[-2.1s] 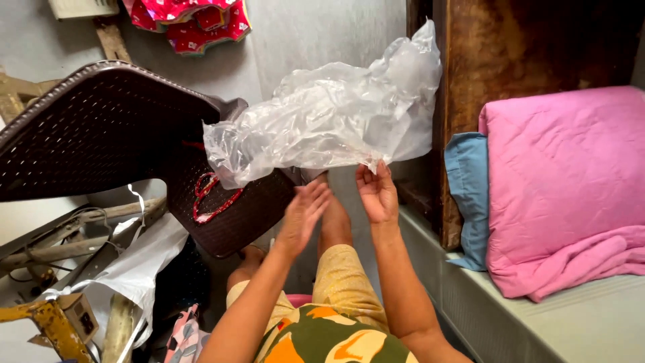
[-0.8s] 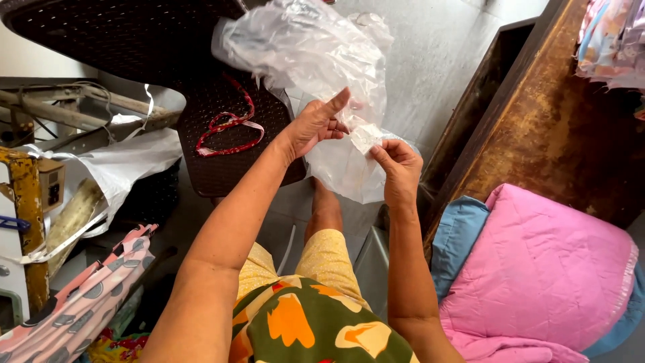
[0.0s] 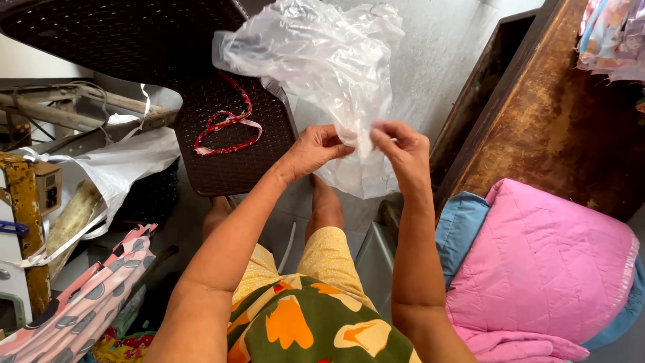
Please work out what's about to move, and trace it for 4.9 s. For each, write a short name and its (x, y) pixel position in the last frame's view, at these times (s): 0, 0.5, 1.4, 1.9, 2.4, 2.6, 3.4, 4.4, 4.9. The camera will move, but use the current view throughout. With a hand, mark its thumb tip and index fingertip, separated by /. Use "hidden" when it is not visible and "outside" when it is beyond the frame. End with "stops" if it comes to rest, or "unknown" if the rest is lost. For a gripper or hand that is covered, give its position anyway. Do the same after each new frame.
left hand: (357, 149)/(356, 138) (352, 154)/(342, 142) (356, 152)/(349, 153) (362, 156)/(358, 154) (354, 154)/(352, 150) (353, 152)/(351, 148) (366, 159)/(358, 145) (359, 156)/(352, 155) (359, 160)/(354, 153)
right hand: (376, 132)/(378, 122) (385, 118)/(389, 121) (374, 129)/(382, 135) (382, 128)/(383, 133) (384, 142)/(383, 135) (379, 156)/(383, 144) (385, 154)/(387, 148) (389, 159)/(386, 157) (389, 162)/(388, 157)

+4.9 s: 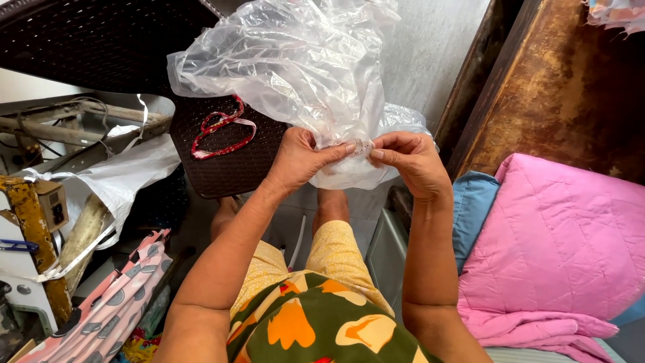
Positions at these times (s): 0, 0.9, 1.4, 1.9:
clear plastic bag: (300, 69) (316, 71) (295, 90) (352, 87)
left hand: (343, 153)/(338, 145) (348, 158)/(344, 144) (362, 126)/(353, 115) (249, 166)/(253, 163)
right hand: (373, 152)/(372, 147) (374, 138)/(373, 141) (385, 125)/(392, 115) (496, 47)/(507, 42)

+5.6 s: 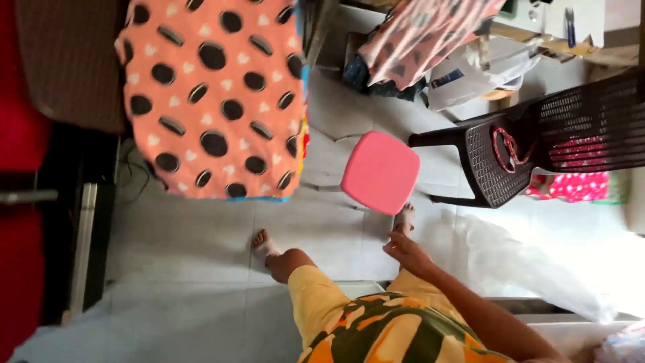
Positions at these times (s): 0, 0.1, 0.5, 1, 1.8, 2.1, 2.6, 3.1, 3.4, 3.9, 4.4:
black smartphone: hidden hidden (589, 122) (641, 20) outside outside outside outside outside (594, 13) (618, 11)
pale pink fabric with gray cookie print: (423, 38) (423, 38) (423, 38) (423, 38) (423, 38) (423, 38) (423, 38) (423, 38) (440, 1) outside outside
right hand: (385, 251)/(387, 234) (409, 238)/(407, 223) outside/(595, 108) outside/(627, 12) outside outside outside outside outside (619, 3)/(607, 13) (634, 15)/(608, 23)

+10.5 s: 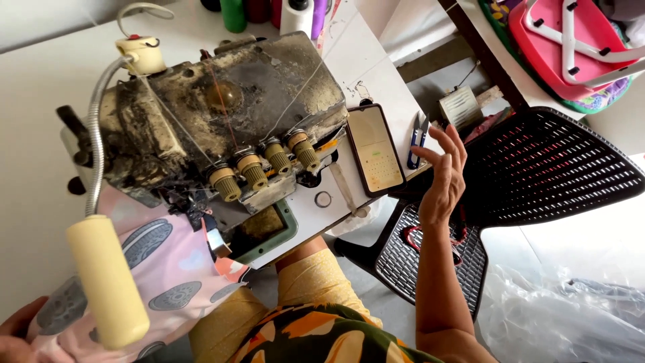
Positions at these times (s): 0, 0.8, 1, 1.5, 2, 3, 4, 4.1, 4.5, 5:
pale pink fabric with gray cookie print: (151, 277) (158, 281) (168, 275) (153, 268) (150, 274) (158, 271) (112, 322) (119, 315) (132, 315) (141, 309)
left hand: (29, 327)/(42, 303) (47, 303)/(42, 294) (51, 297)/(48, 290) (47, 288)/(63, 282) (47, 288)/(57, 283) (47, 287)/(52, 280) (212, 318)/(212, 314) (235, 313)/(221, 314) (222, 315)/(218, 309) (229, 310)/(221, 305)
right hand: (451, 158)/(411, 150) (409, 123)/(381, 128) (402, 121)/(378, 130) (417, 140)/(382, 159) (415, 178)/(383, 184) (395, 114)/(368, 112) (232, 300)/(219, 286) (222, 302)/(219, 280) (221, 305)/(219, 300) (234, 296)/(233, 286)

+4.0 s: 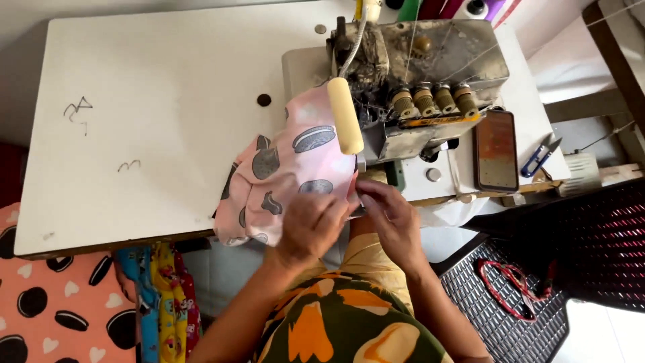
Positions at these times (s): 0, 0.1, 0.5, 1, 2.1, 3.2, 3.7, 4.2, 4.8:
pale pink fabric with gray cookie print: (287, 176) (289, 176) (298, 178) (305, 177) (312, 175) (325, 165) (337, 157) (341, 144) (332, 151)
left hand: (345, 207)/(350, 201) (357, 215)/(352, 208) (343, 215)/(345, 208) (350, 214)/(348, 206) (353, 235)/(352, 236) (357, 166)/(367, 146) (361, 157)/(374, 145) (360, 158)/(368, 146) (356, 159)/(364, 143)
right hand: (366, 198)/(361, 184) (357, 198)/(359, 182) (360, 196)/(356, 195) (367, 196)/(367, 191) (361, 206)/(359, 205) (373, 179)/(366, 182) (369, 193)/(365, 189) (392, 187)/(399, 172) (530, 177)/(525, 166)

